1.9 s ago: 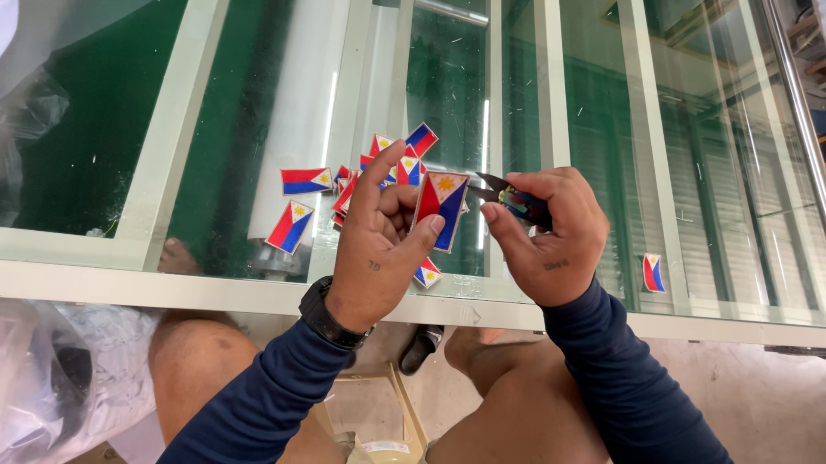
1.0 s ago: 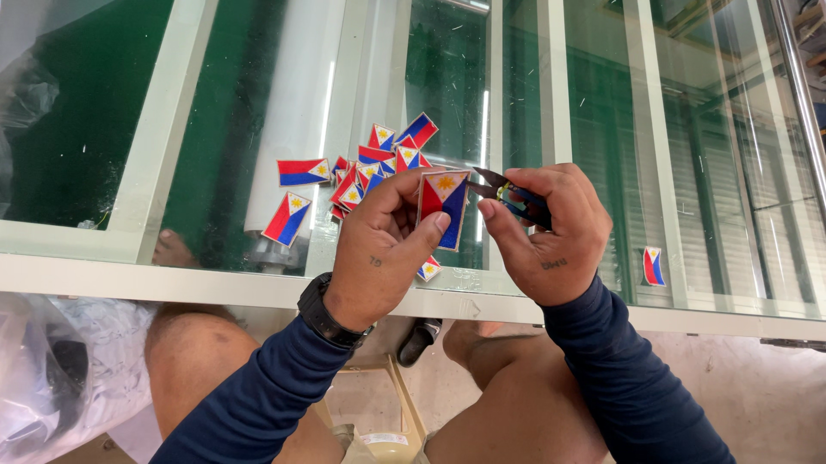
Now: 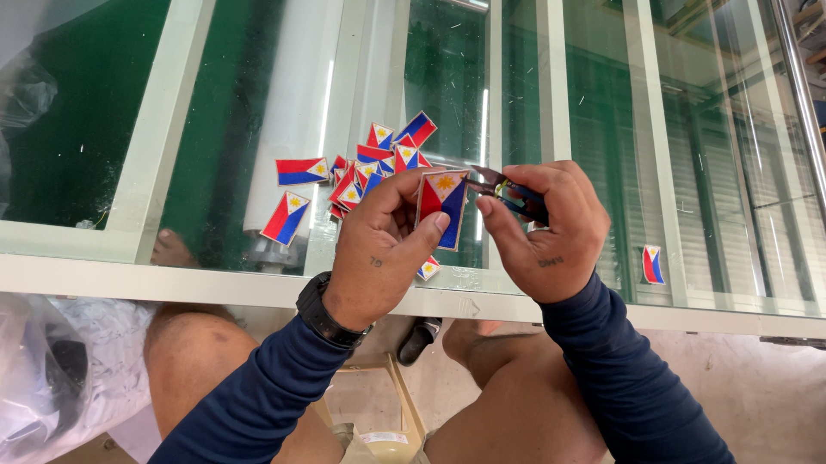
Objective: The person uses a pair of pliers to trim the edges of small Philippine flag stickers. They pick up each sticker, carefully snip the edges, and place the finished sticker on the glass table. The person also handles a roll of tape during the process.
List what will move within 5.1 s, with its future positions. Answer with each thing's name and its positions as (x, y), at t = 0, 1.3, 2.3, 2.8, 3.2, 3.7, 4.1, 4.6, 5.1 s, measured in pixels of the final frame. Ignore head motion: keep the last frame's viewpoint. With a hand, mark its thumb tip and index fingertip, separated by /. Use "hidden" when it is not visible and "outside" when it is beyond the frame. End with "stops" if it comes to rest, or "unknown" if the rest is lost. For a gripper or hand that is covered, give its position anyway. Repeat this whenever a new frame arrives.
Philippine flag patch: (441, 208) (442, 193) (445, 191) (444, 185) (449, 195) (425, 225) (425, 226) (426, 235) (431, 244)
black snipping pliers: (512, 196) (519, 180) (513, 173) (514, 168) (508, 169) (487, 203) (482, 204) (486, 211) (486, 219)
left hand: (444, 220)/(442, 175) (445, 205)/(442, 159) (449, 203)/(448, 160) (448, 197)/(448, 154) (457, 199)/(463, 163) (431, 222)/(437, 197) (431, 222)/(437, 194) (432, 232)/(444, 207) (437, 240)/(448, 212)
right hand: (479, 198)/(510, 175) (486, 182)/(519, 157) (484, 179)/(517, 154) (479, 174)/(515, 146) (476, 173)/(506, 143) (463, 211)/(492, 184) (460, 211)/(488, 183) (462, 224)/(487, 192) (463, 235)/(489, 198)

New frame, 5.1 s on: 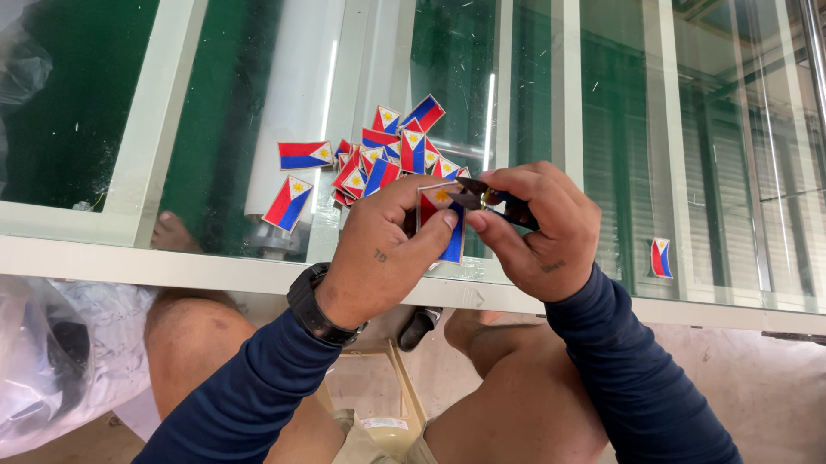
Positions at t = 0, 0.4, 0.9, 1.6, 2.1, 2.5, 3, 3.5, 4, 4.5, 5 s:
Philippine flag patch: (441, 220) (442, 230) (442, 224) (443, 201) (452, 202) (454, 197) (454, 195) (454, 196) (453, 196) (450, 198) (421, 183)
black snipping pliers: (492, 198) (520, 203) (501, 199) (488, 188) (490, 188) (490, 187) (489, 186) (489, 186) (486, 183) (493, 190) (488, 191)
left hand: (447, 217)/(457, 192) (451, 227)/(461, 194) (451, 216)/(459, 190) (449, 198)/(457, 182) (460, 195)/(456, 182) (457, 192)/(457, 182) (459, 191)/(454, 178) (459, 193)/(457, 177) (455, 191)/(459, 178) (449, 190)/(450, 185) (433, 180)/(442, 174)
right hand: (470, 213)/(495, 180) (491, 214)/(529, 178) (477, 203)/(510, 175) (473, 187)/(494, 173) (476, 191)/(494, 171) (474, 189)/(492, 171) (474, 188)/(493, 172) (471, 189)/(493, 173) (469, 188)/(491, 171) (474, 193)/(479, 192) (471, 197)/(479, 178)

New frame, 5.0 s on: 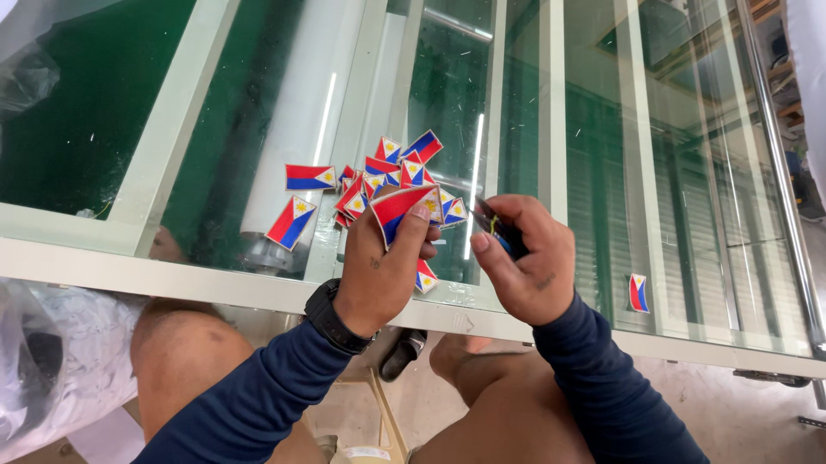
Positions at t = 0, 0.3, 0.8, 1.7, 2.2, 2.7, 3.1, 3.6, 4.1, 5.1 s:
Philippine flag patch: (405, 213) (413, 220) (421, 224) (426, 227) (427, 235) (425, 234) (427, 232) (420, 230) (420, 229) (410, 224)
black snipping pliers: (498, 228) (480, 237) (478, 238) (481, 243) (481, 249) (481, 244) (523, 237) (484, 237) (479, 237) (471, 237)
left hand: (422, 209)/(434, 201) (422, 215)/(440, 207) (424, 223)/(438, 217) (426, 226)/(444, 222) (431, 234)/(435, 231) (428, 230)/(445, 230) (427, 228)/(442, 225) (424, 227)/(438, 226) (421, 228)/(432, 228) (433, 227)/(442, 233)
right hand: (474, 234)/(486, 209) (459, 244)/(479, 208) (459, 246)/(473, 208) (458, 265)/(470, 220) (462, 268)/(469, 224) (464, 257)/(470, 227) (486, 253)/(498, 219) (462, 245)/(472, 209) (455, 242)/(466, 206) (454, 238)/(469, 211)

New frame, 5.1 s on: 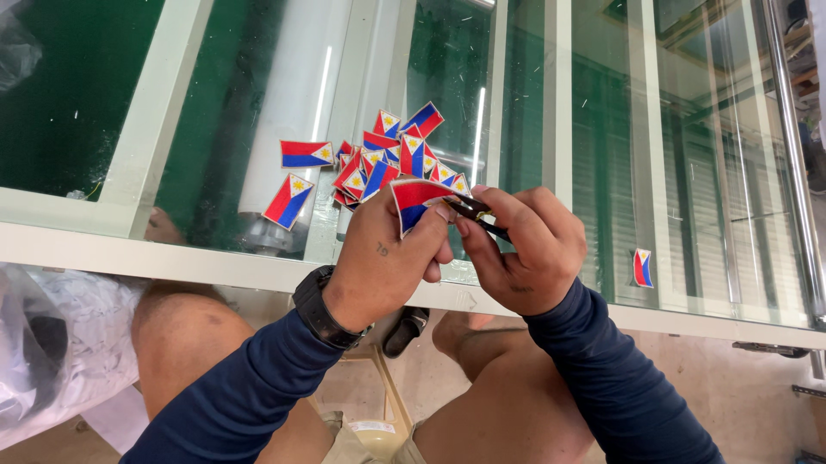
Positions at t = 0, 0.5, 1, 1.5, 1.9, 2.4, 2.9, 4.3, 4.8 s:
Philippine flag patch: (419, 202) (419, 201) (413, 201) (422, 203) (422, 202) (423, 202) (424, 203) (447, 231) (441, 198)
black snipping pliers: (483, 215) (472, 207) (488, 211) (482, 208) (485, 206) (486, 209) (485, 205) (493, 200) (523, 212)
left hand: (443, 205)/(453, 211) (442, 204)/(445, 204) (434, 205)/(448, 202) (441, 211)/(453, 193) (440, 210)/(453, 192) (441, 209)/(453, 195) (441, 210)/(453, 201) (443, 242)/(444, 235) (441, 217)/(427, 198)
right hand: (465, 217)/(481, 188) (466, 211)/(475, 185) (472, 216)/(487, 177) (473, 212)/(481, 183) (476, 212)/(483, 186) (472, 213)/(480, 182) (475, 208)/(481, 182) (476, 208)/(471, 216) (507, 217)/(510, 190)

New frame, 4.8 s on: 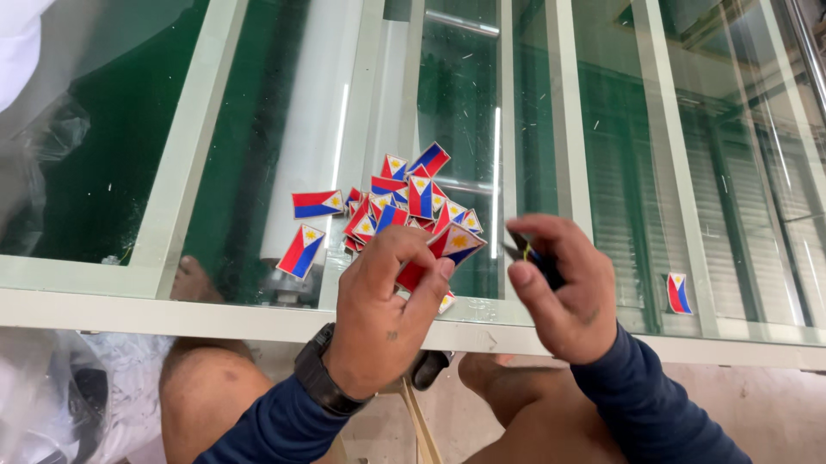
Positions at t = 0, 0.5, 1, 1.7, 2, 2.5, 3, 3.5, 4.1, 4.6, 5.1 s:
Philippine flag patch: (443, 250) (444, 258) (445, 260) (456, 269) (458, 268) (457, 269) (455, 262) (457, 264) (456, 259) (451, 257) (450, 255)
black snipping pliers: (532, 256) (522, 267) (524, 271) (512, 270) (513, 271) (516, 269) (520, 263) (522, 261) (521, 263) (517, 261) (516, 259)
left hand: (445, 268)/(428, 251) (453, 269)/(432, 256) (453, 274)/(435, 259) (464, 291)/(439, 269) (464, 289)/(439, 268) (465, 286)/(440, 267) (464, 283)/(440, 261) (468, 275)/(449, 260) (465, 271)/(445, 256) stops
right hand: (514, 263)/(517, 233) (493, 271)/(526, 242) (493, 277)/(524, 242) (495, 278)/(520, 245) (498, 277)/(523, 247) (505, 273)/(527, 248) (494, 270)/(527, 235) (495, 266)/(530, 233) (495, 266)/(529, 234) (494, 262)/(526, 232) (494, 259)/(525, 234)

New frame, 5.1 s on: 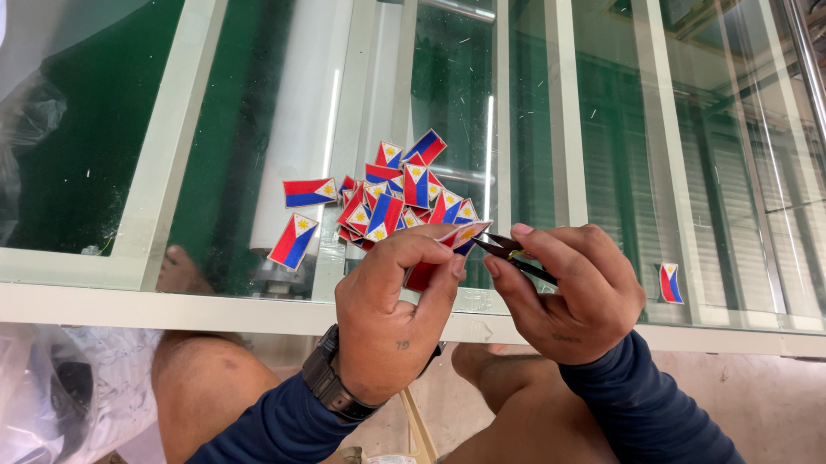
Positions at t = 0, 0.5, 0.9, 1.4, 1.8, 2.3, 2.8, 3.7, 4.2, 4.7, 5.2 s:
black snipping pliers: (514, 254) (512, 252) (512, 252) (521, 261) (500, 274) (535, 271) (512, 243) (507, 267) (515, 243) (509, 254) (502, 244)
left hand: (457, 262)/(440, 250) (458, 260)/(436, 244) (457, 257)/(439, 245) (458, 258)/(440, 241) (452, 248)/(441, 227) (446, 247)/(437, 224) (449, 259)/(440, 226) (454, 257)/(447, 223) (444, 248)/(442, 219) (437, 247)/(440, 219) (445, 252)/(450, 224)
right hand: (491, 253)/(525, 228) (488, 255)/(517, 224) (489, 253)/(517, 224) (487, 266)/(515, 225) (492, 255)/(476, 211) (502, 261)/(501, 235) (484, 249)/(519, 224) (482, 266)/(519, 242) (497, 251)/(522, 223) (489, 260)/(513, 233) (490, 253)/(511, 228)

